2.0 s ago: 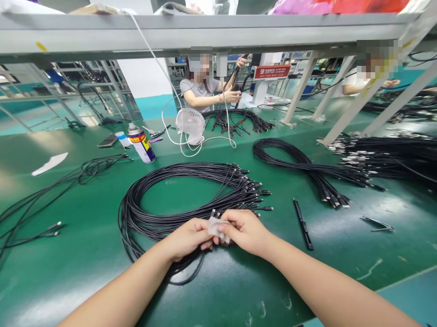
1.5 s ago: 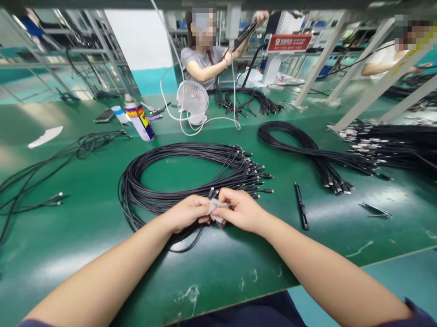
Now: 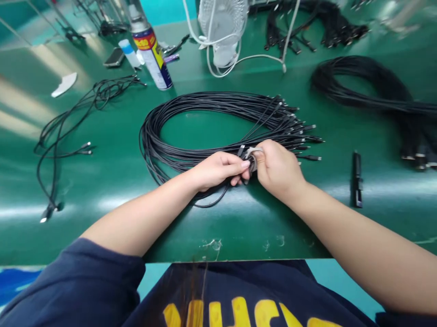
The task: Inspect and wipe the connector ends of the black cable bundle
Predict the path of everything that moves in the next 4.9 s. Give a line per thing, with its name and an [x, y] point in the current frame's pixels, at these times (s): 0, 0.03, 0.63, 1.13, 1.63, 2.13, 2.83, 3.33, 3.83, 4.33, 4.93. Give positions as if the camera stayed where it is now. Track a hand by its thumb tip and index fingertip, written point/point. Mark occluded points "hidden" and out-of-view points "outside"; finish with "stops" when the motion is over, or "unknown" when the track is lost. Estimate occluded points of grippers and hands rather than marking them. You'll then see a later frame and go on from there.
small grey wiping cloth: [252, 158] [252, 159] [263, 154] [257, 163] [262, 166] [265, 168] [256, 170] [255, 171] [256, 175] [259, 171] [251, 175]
left hand: [255, 164]/[250, 179] [254, 163]/[249, 179] [250, 164]/[244, 180] [252, 159]/[236, 176] [259, 164]/[246, 173] [256, 162]/[244, 174] [256, 164]/[242, 173] [255, 165]/[239, 173] [256, 165]/[237, 172] [256, 167]/[242, 173] [259, 173]/[244, 180]
right hand: [257, 152]/[257, 157] [256, 151]/[257, 157] [270, 138]/[263, 149] [246, 172]/[251, 166] [250, 159]/[262, 162] [271, 142]/[258, 158] [248, 162]/[253, 166] [249, 162]/[249, 167] [250, 163]/[249, 169] [256, 155]/[264, 162] [253, 156]/[252, 164]

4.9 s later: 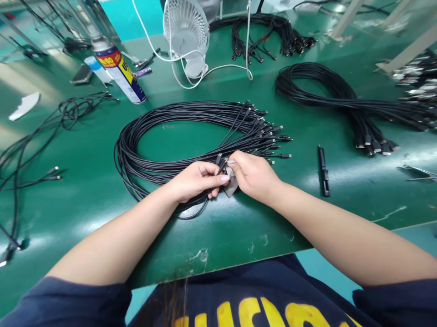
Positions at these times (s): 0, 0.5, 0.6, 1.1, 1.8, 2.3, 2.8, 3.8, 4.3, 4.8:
small grey wiping cloth: [231, 181] [230, 179] [232, 173] [241, 159] [238, 170] [242, 166] [238, 171] [239, 178] [238, 178] [243, 159]
right hand: [230, 162]/[230, 170] [231, 161]/[229, 167] [234, 158]/[231, 164] [244, 141]/[247, 152] [231, 157]/[232, 166] [241, 148]/[233, 168] [232, 174]/[229, 171] [234, 177]/[233, 176] [232, 174]/[231, 175] [240, 157]/[240, 159]

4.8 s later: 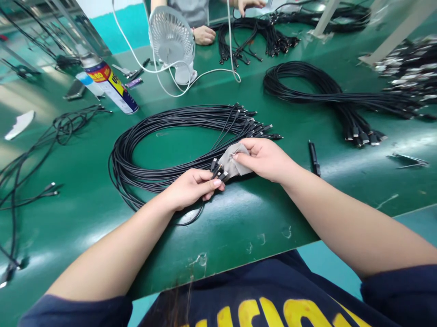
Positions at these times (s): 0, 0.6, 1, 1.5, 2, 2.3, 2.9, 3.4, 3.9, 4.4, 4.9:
small grey wiping cloth: [236, 161] [231, 179] [236, 158] [232, 163] [231, 170] [231, 168] [228, 179] [228, 182] stops
left hand: [225, 183]/[223, 191] [226, 185]/[222, 193] [224, 183]/[226, 190] [223, 187]/[223, 187] [226, 189]/[222, 179] [226, 182]/[223, 181] [226, 179]/[220, 187] stops
right hand: [232, 159]/[233, 161] [221, 175]/[225, 180] [234, 147]/[239, 154] [230, 150]/[225, 162] [224, 174]/[223, 171] [222, 165]/[226, 169] [234, 152]/[219, 172] [222, 170]/[222, 177] [220, 176]/[219, 180] [217, 181]/[225, 182] [219, 182]/[226, 182]

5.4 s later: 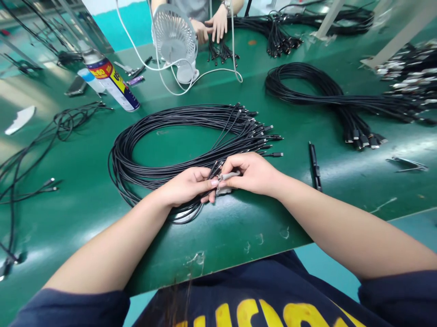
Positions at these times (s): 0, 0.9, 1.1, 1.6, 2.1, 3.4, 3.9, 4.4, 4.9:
small grey wiping cloth: [225, 183] [226, 181] [224, 184] [226, 182] [227, 182] [225, 172] [236, 159] [229, 180] [241, 158]
left hand: [224, 183]/[218, 190] [224, 179]/[216, 187] [224, 178]/[217, 187] [223, 177]/[217, 187] [224, 178]/[219, 187] [222, 176]/[216, 184] [223, 174]/[217, 184] [217, 169]/[213, 181] [215, 167]/[208, 179]
right hand: [219, 184]/[223, 181] [219, 175]/[216, 178] [214, 184]/[226, 181] [216, 181]/[224, 181] [217, 185]/[230, 175] [222, 162]/[223, 168] [234, 148]/[235, 155] [224, 175]/[223, 179] [249, 134]/[241, 148]

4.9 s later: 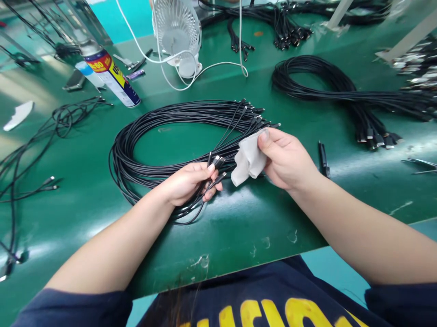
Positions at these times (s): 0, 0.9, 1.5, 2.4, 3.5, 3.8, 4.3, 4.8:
small grey wiping cloth: [249, 158] [239, 171] [232, 181] [237, 170] [229, 189] [228, 194] stops
left hand: [221, 168]/[213, 180] [231, 189]/[219, 184] [233, 192]/[223, 186] [232, 190]/[217, 183] [230, 185]/[217, 180] [227, 191]/[217, 182] [228, 189]/[220, 180] [228, 186]/[220, 181]
right hand: [259, 133]/[249, 147] [233, 144]/[225, 169] [218, 185]/[218, 183] [228, 169]/[239, 178] [227, 180]/[226, 185] [223, 187]/[220, 190] [223, 187]/[218, 183] [222, 182]/[219, 186]

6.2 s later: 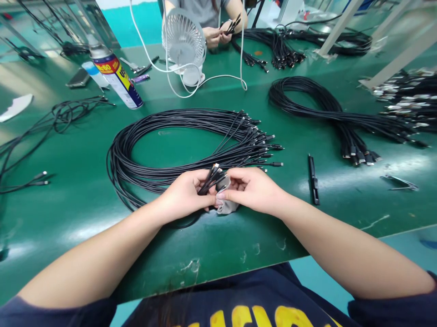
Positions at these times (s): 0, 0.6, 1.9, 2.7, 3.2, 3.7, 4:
small grey wiping cloth: [226, 197] [227, 196] [251, 154] [226, 186] [229, 187] [227, 179] [231, 183]
bunch of black cables with connectors: [209, 181] [209, 179] [211, 176] [211, 176] [213, 176] [213, 176] [207, 169]
left hand: [223, 203]/[220, 193] [225, 202]/[219, 188] [223, 192]/[214, 187] [225, 192]/[220, 189] [226, 195]/[218, 189] [225, 189]/[216, 190] [223, 180]/[214, 182]
right hand: [217, 196]/[224, 194] [217, 193]/[226, 189] [258, 134]/[260, 147] [223, 178]/[228, 183] [229, 176]/[232, 184] [228, 173]/[229, 180] [229, 173]/[239, 185]

